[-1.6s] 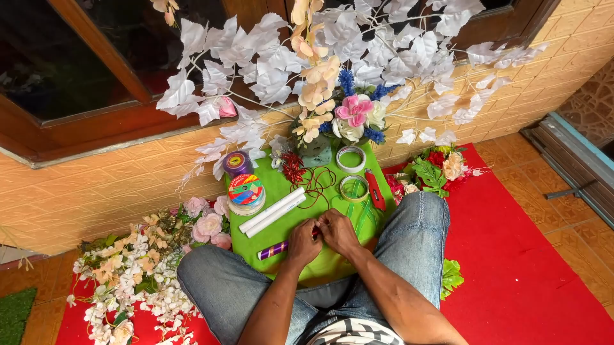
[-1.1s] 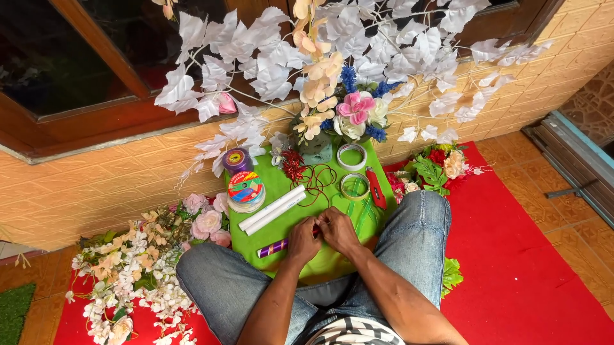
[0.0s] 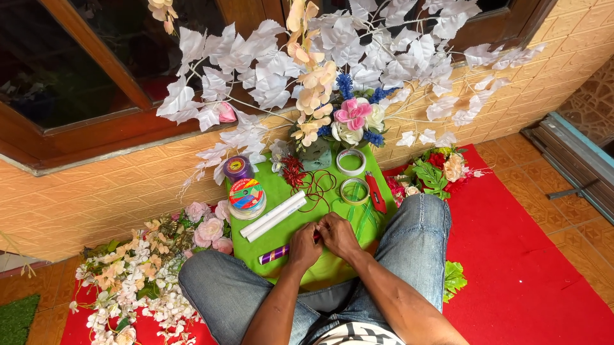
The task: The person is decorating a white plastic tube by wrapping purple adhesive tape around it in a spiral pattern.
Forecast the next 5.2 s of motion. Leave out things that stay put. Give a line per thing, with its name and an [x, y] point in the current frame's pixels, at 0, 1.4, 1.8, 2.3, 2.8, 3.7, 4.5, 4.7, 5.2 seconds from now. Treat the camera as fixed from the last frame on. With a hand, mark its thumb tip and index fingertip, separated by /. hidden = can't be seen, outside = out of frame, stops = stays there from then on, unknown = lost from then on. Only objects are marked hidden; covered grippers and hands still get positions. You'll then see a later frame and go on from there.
white tube wrapped in purple, gold and red ribbon: [292, 248] [292, 247] [292, 248] [291, 247] [289, 238] [303, 209] [304, 203] [309, 205] [296, 225]
left hand: [322, 235]/[318, 235] [323, 237]/[318, 232] [323, 237]/[318, 233] [322, 237]/[318, 232] [318, 223]/[318, 219] [283, 185]/[284, 183] [295, 181]/[290, 179] [313, 186]/[306, 179] [324, 216]/[317, 205]
right hand: [318, 228]/[321, 228] [319, 227]/[321, 227] [318, 227]/[321, 227] [318, 226]/[320, 226] [324, 213]/[323, 213] [320, 217]/[318, 225] [309, 230]/[310, 234] [306, 226]/[306, 227] [330, 209]/[327, 203]

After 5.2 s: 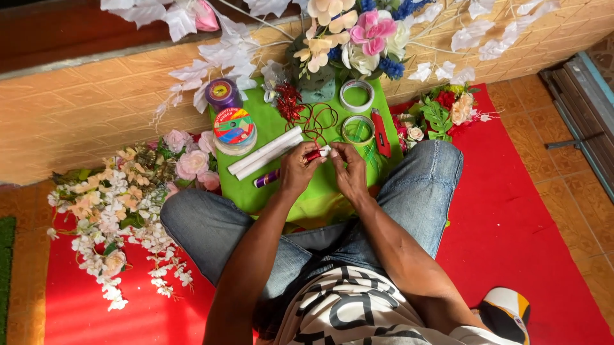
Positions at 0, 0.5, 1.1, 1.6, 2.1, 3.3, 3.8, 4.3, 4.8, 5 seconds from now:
white tube wrapped in purple, gold and red ribbon: [293, 167] [289, 177] [288, 180] [287, 181] [286, 181] [283, 170] [298, 154] [306, 155] [295, 171] [295, 172]
left hand: [325, 158]/[318, 146] [321, 171]/[322, 155] [320, 176]/[322, 154] [321, 177]/[321, 155] [321, 178]/[321, 161] [315, 159]/[312, 149] [287, 119]/[287, 113] [294, 117]/[294, 111] [281, 138]/[279, 137] [279, 137]/[278, 139]
right hand: [334, 151]/[331, 144] [323, 167]/[322, 157] [324, 171]/[323, 164] [326, 167]/[323, 167] [324, 169]/[324, 170] [333, 149]/[333, 144] [321, 155]/[317, 159] [318, 158]/[313, 165] [296, 195]/[297, 190] [298, 193]/[296, 191]

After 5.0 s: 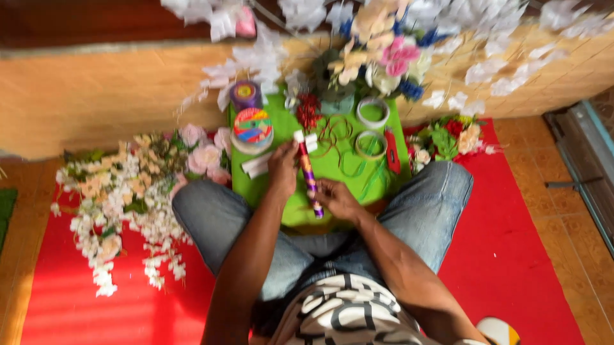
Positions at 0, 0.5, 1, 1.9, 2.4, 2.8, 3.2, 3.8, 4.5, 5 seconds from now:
white tube wrapped in purple, gold and red ribbon: [309, 175] [310, 171] [309, 171] [327, 186] [331, 185] stops
left hand: [297, 141]/[295, 142] [294, 139]/[287, 140] [294, 142]/[289, 142] [318, 155]/[314, 154] stops
right hand: [310, 196]/[308, 194] [314, 187]/[308, 187] [312, 191]/[310, 189] [320, 181]/[328, 151] [326, 177]/[329, 155] [324, 177]/[328, 152] [327, 176]/[328, 152] [328, 174]/[329, 151] [323, 176]/[327, 153] [332, 171]/[326, 155]

